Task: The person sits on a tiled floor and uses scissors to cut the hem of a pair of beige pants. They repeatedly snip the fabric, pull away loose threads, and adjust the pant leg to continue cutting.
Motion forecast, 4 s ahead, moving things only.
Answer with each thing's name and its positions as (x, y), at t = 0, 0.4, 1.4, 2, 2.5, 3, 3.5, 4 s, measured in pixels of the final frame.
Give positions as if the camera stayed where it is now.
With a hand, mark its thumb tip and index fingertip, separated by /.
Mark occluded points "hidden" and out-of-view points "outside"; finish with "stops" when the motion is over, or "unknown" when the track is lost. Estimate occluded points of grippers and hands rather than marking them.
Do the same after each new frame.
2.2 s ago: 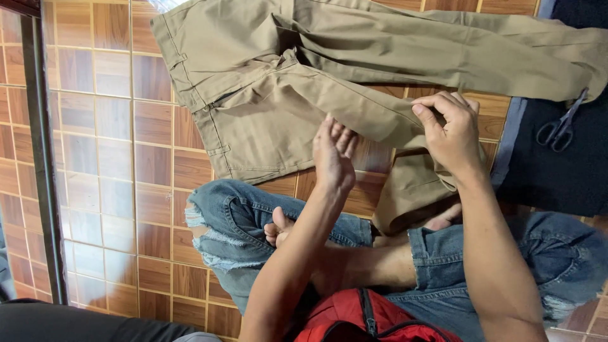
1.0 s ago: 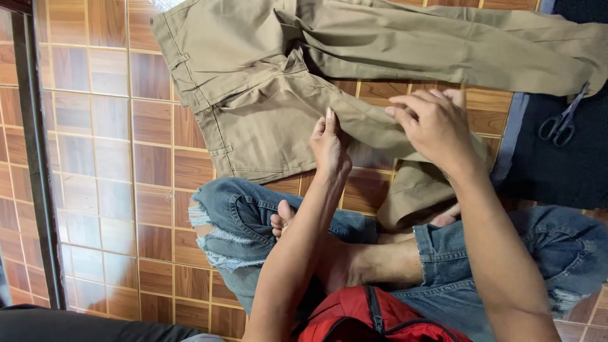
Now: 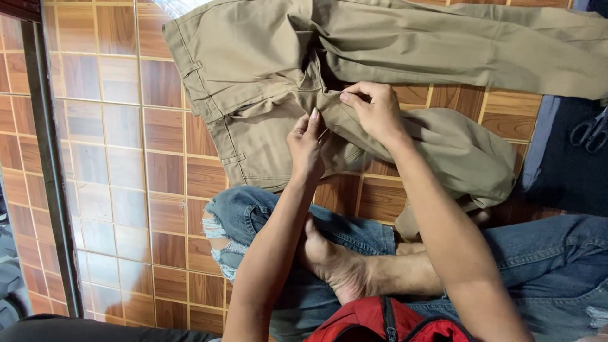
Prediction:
beige pants: (328, 103) (335, 104) (338, 72) (344, 123) (344, 124) (353, 105) (369, 90) (357, 86)
left hand: (316, 113)/(319, 113) (307, 119)/(302, 121) (224, 118)/(173, 104) (172, 119)/(133, 103) (315, 130)/(319, 107) (264, 74)/(272, 74) (322, 96)/(298, 73) (280, 146)/(297, 95)
right hand: (343, 98)/(342, 94) (400, 113)/(423, 105) (510, 173)/(570, 165) outside (566, 170)/(580, 159) outside (590, 155)/outside outside

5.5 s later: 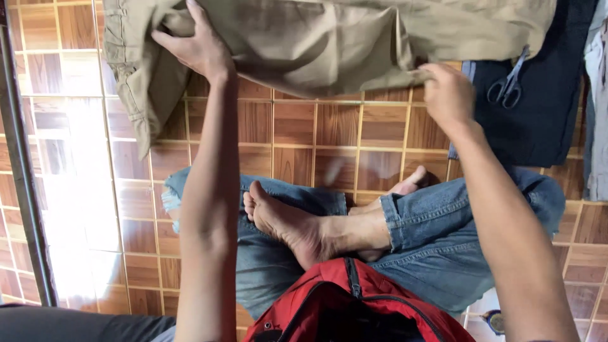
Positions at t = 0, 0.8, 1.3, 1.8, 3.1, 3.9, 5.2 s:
beige pants: (295, 43) (276, 59) (280, 67) (281, 73) (284, 71) (282, 67) (280, 73)
left hand: (191, 4)/(162, 16) (361, 136)/(360, 142) (365, 143)/(362, 150) (380, 152)/(370, 142) (369, 139)/(363, 135) (372, 134)/(358, 141) (358, 128)/(359, 128)
right hand: (435, 84)/(424, 68) (399, 156)/(395, 147) (407, 149)/(403, 146) (390, 131)/(388, 138) (386, 151)/(390, 130) (395, 121)/(393, 114) (416, 151)/(421, 143)

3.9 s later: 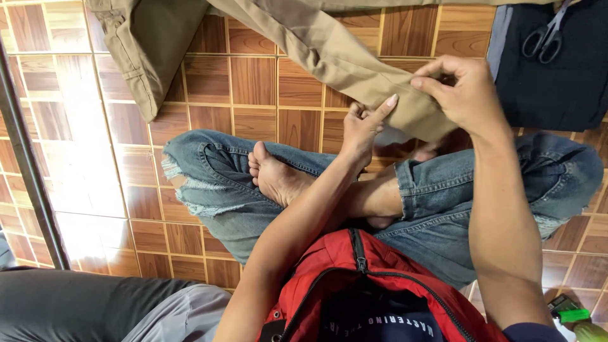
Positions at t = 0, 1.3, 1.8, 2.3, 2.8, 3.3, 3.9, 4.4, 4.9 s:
left hand: (388, 102)/(371, 110) (372, 95)/(373, 95) (377, 99)/(384, 100) (381, 97)/(385, 104) (391, 104)/(388, 99) (393, 108)/(387, 101) (397, 104)/(388, 89) (397, 106)/(387, 84) (391, 110)/(382, 90)
right hand: (416, 86)/(414, 78) (437, 122)/(444, 112) (407, 78)/(414, 72) (410, 73)/(412, 69) (408, 82)/(411, 91) (403, 90)/(406, 90) (419, 73)/(416, 76) (433, 79)/(413, 89) (432, 78)/(411, 92)

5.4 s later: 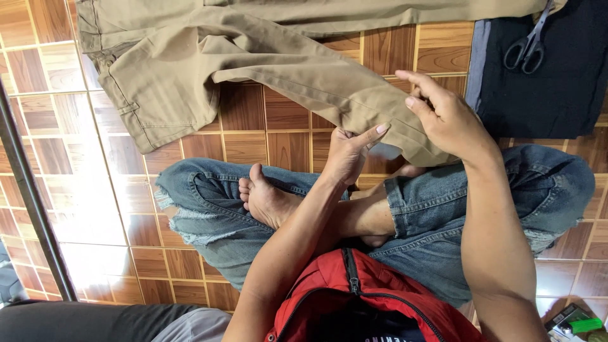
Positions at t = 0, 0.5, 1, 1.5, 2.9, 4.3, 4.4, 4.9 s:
beige pants: (277, 57) (274, 87) (268, 50) (295, 46) (301, 45) (274, 38) (274, 40) (269, 41)
left hand: (385, 131)/(375, 108) (217, 91)/(233, 78) (145, 1)/(130, 1) (339, 83)/(317, 93) (330, 65)/(303, 74) (287, 74)/(293, 77) (287, 78)/(290, 83) (255, 43)/(255, 45)
right hand: (413, 102)/(396, 78) (474, 104)/(472, 100) (520, 102)/(521, 98) (464, 130)/(463, 121) (392, 103)/(384, 99) (296, 62)/(303, 66) (298, 50)/(301, 62) (311, 100)/(317, 93)

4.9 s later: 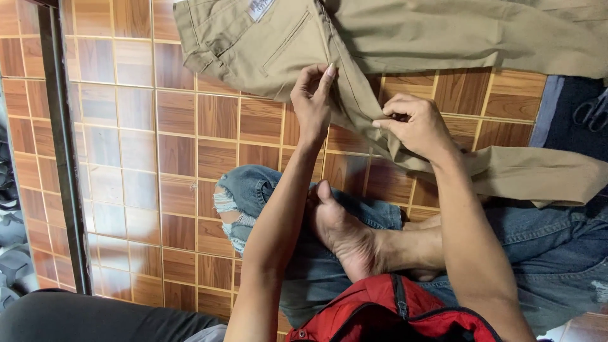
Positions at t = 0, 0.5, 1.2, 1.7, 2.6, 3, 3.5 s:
beige pants: (347, 66) (361, 74) (362, 81) (363, 82) (360, 72) (352, 70) (360, 94)
left hand: (333, 66)/(331, 68) (356, 102)/(354, 104) (372, 99)/(365, 102) (361, 104)/(358, 104) (355, 83)/(350, 82) (332, 61)/(293, 42) (336, 78)/(302, 40)
right hand: (377, 125)/(384, 120) (382, 110)/(388, 103) (391, 130)/(400, 104) (450, 89)/(444, 101) (393, 115)/(392, 108) (370, 98)/(368, 93) (444, 191)/(458, 134)

